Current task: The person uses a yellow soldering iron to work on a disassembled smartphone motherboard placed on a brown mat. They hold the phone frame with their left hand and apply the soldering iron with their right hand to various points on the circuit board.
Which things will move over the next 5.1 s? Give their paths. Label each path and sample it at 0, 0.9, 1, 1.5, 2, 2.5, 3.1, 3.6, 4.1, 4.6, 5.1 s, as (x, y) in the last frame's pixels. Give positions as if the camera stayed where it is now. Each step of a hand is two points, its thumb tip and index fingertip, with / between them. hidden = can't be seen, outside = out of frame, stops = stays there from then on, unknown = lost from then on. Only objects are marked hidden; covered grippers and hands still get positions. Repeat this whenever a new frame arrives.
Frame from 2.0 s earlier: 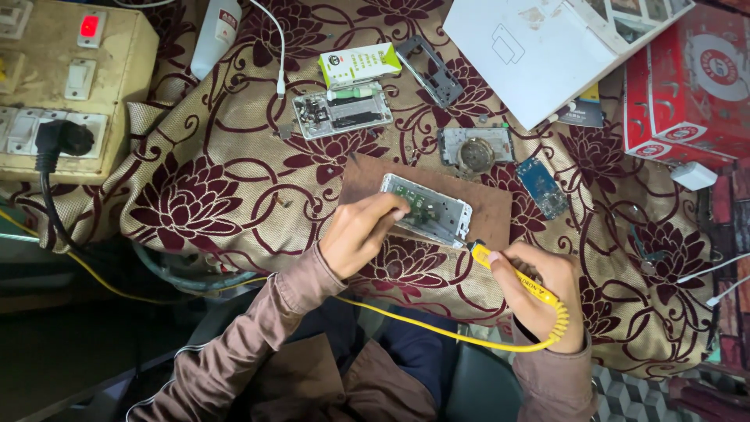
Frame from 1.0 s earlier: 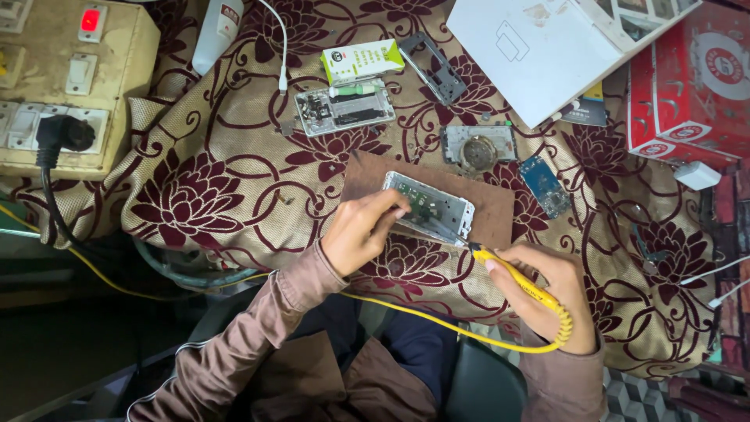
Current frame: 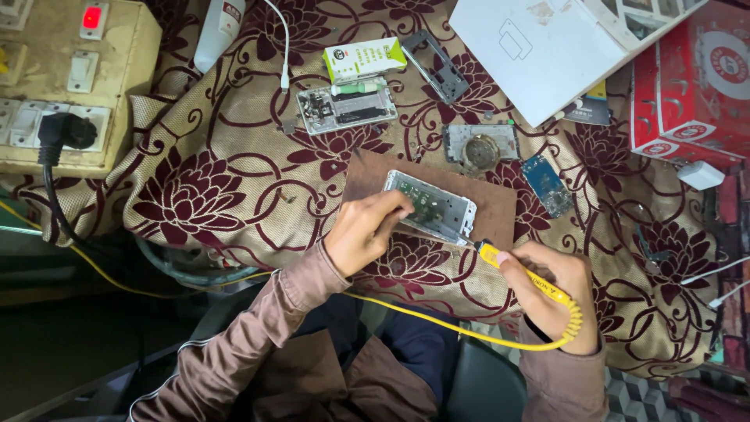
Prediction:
right hand: (503, 258)/(507, 270) (513, 244)/(517, 272) (508, 250)/(511, 267) (509, 248)/(512, 267) (504, 261)/(504, 267) (514, 241)/(518, 270) (500, 264)/(501, 254) (513, 269)/(513, 247) (516, 244)/(511, 267) (505, 256)/(504, 260) (506, 255)/(506, 264)

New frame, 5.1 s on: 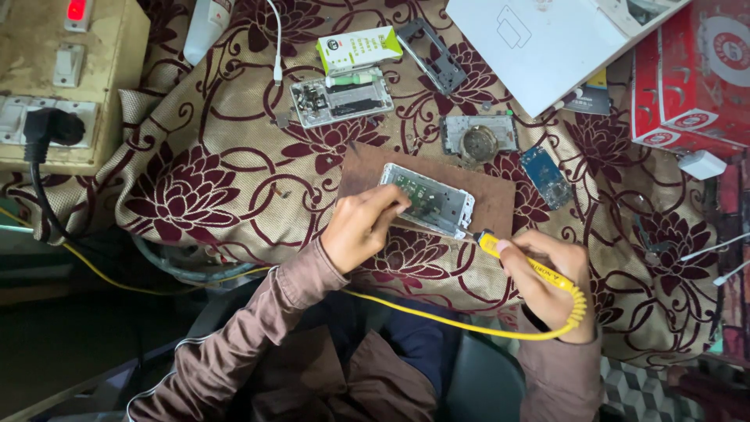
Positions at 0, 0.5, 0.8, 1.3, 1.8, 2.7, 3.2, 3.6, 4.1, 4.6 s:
right hand: (505, 250)/(505, 259) (509, 246)/(508, 259) (500, 259)/(497, 253) (518, 247)/(515, 259) (511, 247)/(508, 261) (516, 243)/(510, 257) (514, 252)/(508, 265) (508, 257)/(507, 267) (498, 260)/(497, 259) (495, 267)/(496, 257)

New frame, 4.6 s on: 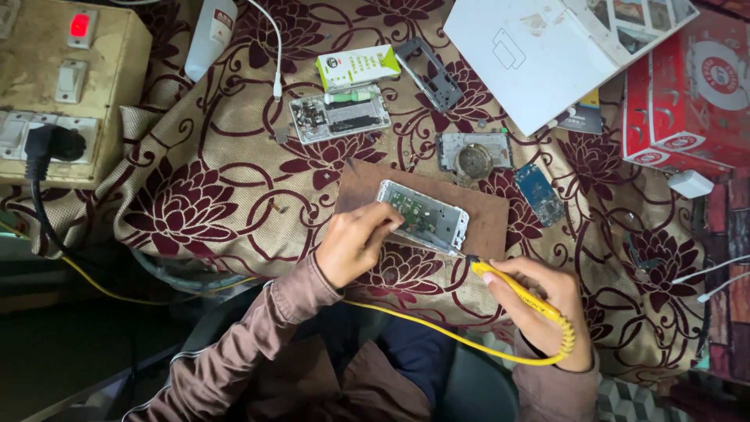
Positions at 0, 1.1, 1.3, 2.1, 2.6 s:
yellow soldering iron: (516, 287) (512, 286) (517, 282) (512, 288) (526, 275)
right hand: (491, 283)/(492, 273) (496, 268)/(495, 286) (502, 261)/(497, 282) (488, 279)/(487, 276) (511, 259)/(505, 273)

